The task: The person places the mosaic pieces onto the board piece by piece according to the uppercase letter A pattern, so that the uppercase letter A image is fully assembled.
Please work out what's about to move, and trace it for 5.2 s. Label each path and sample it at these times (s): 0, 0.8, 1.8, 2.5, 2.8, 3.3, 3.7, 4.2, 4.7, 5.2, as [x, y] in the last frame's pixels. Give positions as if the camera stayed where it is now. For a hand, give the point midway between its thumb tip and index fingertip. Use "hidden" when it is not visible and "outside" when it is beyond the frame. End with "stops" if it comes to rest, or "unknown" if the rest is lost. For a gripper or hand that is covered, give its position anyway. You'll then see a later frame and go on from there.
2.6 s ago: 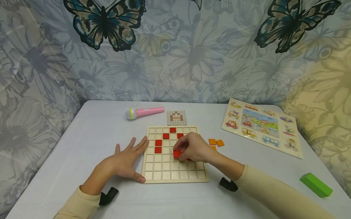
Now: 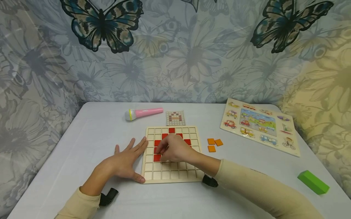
orange square mosaic tile: [219, 142] [219, 142] [219, 142] [219, 142] [219, 142] [219, 142] [219, 143] [219, 141] [219, 140] [210, 141]
right hand: [164, 159] [179, 152] [213, 137] [223, 141] [224, 143] [224, 145] [223, 144] [223, 143] [222, 142] [213, 142]

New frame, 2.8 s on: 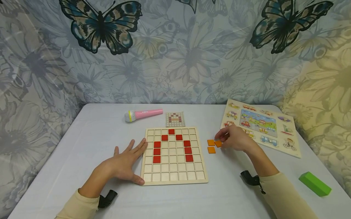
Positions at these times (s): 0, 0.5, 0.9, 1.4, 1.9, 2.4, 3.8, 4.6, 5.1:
orange square mosaic tile: [218, 144] [219, 144] [219, 144] [219, 143] [219, 142] [209, 142] [174, 148] [167, 150] [164, 151]
right hand: [224, 145] [224, 146] [223, 145] [222, 144] [221, 143] [212, 143] [177, 150] [170, 153] [169, 153]

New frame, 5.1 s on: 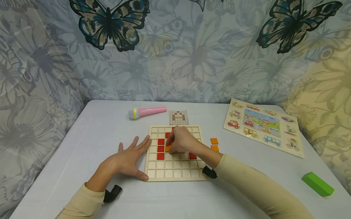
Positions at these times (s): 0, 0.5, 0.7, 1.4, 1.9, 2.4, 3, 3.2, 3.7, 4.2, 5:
right hand: [173, 150] [173, 151] [173, 151] [180, 147] [189, 144] [205, 141] [218, 141] [220, 141] [221, 142] [221, 141] [219, 140]

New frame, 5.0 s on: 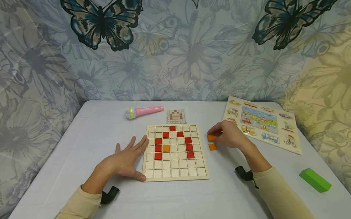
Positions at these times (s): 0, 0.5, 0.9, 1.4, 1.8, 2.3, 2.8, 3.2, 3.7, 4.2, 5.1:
orange square mosaic tile: [211, 138] [210, 137] [206, 138] [197, 141] [189, 142] [179, 146] [175, 147] stops
right hand: [217, 138] [216, 137] [210, 138] [202, 141] [194, 143] [185, 148] [180, 149] [179, 149] [179, 149] [184, 146] [211, 141]

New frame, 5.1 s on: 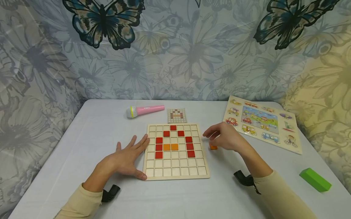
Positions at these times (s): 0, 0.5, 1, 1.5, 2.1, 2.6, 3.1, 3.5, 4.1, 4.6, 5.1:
orange square mosaic tile: [213, 147] [213, 147] [213, 146] [213, 146] [213, 146] [211, 146] [209, 143] [203, 143] [191, 145] [184, 146] [182, 146]
right hand: [212, 140] [217, 144] [218, 147] [218, 148] [218, 148] [216, 147] [213, 145] [207, 145] [196, 146] [189, 147] [187, 148]

